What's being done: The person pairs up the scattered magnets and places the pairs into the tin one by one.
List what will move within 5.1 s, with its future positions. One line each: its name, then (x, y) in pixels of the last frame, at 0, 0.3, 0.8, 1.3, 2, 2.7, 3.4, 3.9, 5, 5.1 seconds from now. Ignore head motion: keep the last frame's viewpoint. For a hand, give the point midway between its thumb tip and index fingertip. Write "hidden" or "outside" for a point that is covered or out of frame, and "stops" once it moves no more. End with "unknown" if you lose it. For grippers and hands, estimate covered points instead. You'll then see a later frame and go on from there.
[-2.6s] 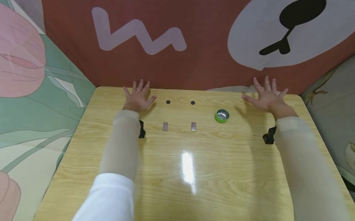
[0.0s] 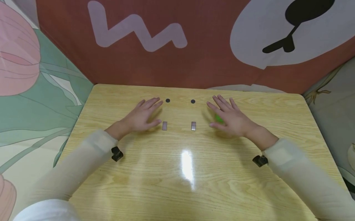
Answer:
rectangular silver magnet: (165, 126) (165, 126) (165, 126) (164, 126) (165, 125) (167, 125) (172, 124) (174, 123) (178, 123) (178, 123)
left hand: (163, 111) (165, 115) (167, 122) (166, 127) (166, 126) (169, 126) (174, 124) (177, 124) (181, 123) (181, 123)
right hand: (211, 113) (206, 117) (199, 123) (196, 126) (195, 126) (194, 126) (194, 126) (193, 126) stops

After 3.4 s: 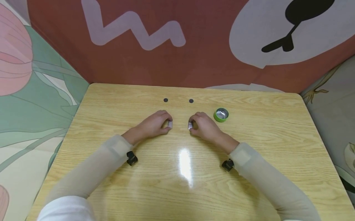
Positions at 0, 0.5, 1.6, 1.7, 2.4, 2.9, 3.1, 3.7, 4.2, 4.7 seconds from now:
rectangular silver magnet: (170, 125) (172, 123) (177, 123) (177, 123) (179, 123) stops
left hand: (172, 124) (175, 124) (179, 123) (179, 123) (182, 124) stops

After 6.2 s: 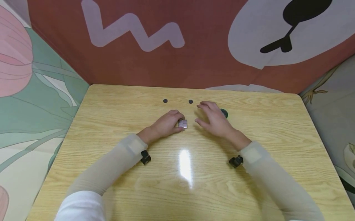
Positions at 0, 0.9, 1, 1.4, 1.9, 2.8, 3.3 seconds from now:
right hand: (198, 113) (219, 109) (219, 109) (223, 110) stops

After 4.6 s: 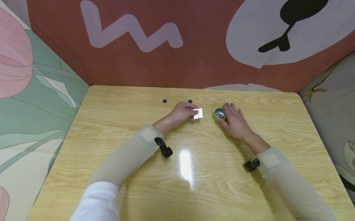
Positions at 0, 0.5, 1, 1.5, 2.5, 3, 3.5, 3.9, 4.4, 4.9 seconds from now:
rectangular silver magnet: (196, 114) (203, 110) (210, 109) (215, 110) (218, 115) stops
rectangular silver magnet: (200, 113) (207, 109) (214, 108) (219, 110) (222, 115) stops
left hand: (200, 111) (207, 106) (215, 105) (221, 106) (224, 110) (222, 109) (221, 110) (221, 113) (216, 112) (216, 112)

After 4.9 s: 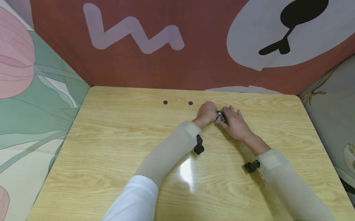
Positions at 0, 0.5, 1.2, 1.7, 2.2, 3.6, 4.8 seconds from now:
left hand: (217, 114) (218, 113) (218, 109) (216, 103) (209, 101) (173, 98) (168, 99)

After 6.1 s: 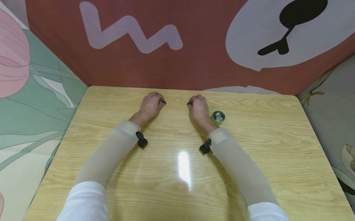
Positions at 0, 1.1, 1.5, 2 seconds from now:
round black magnet: (164, 103) (171, 104) (173, 105) (177, 106)
left hand: (166, 103) (173, 105) (175, 105) (179, 106)

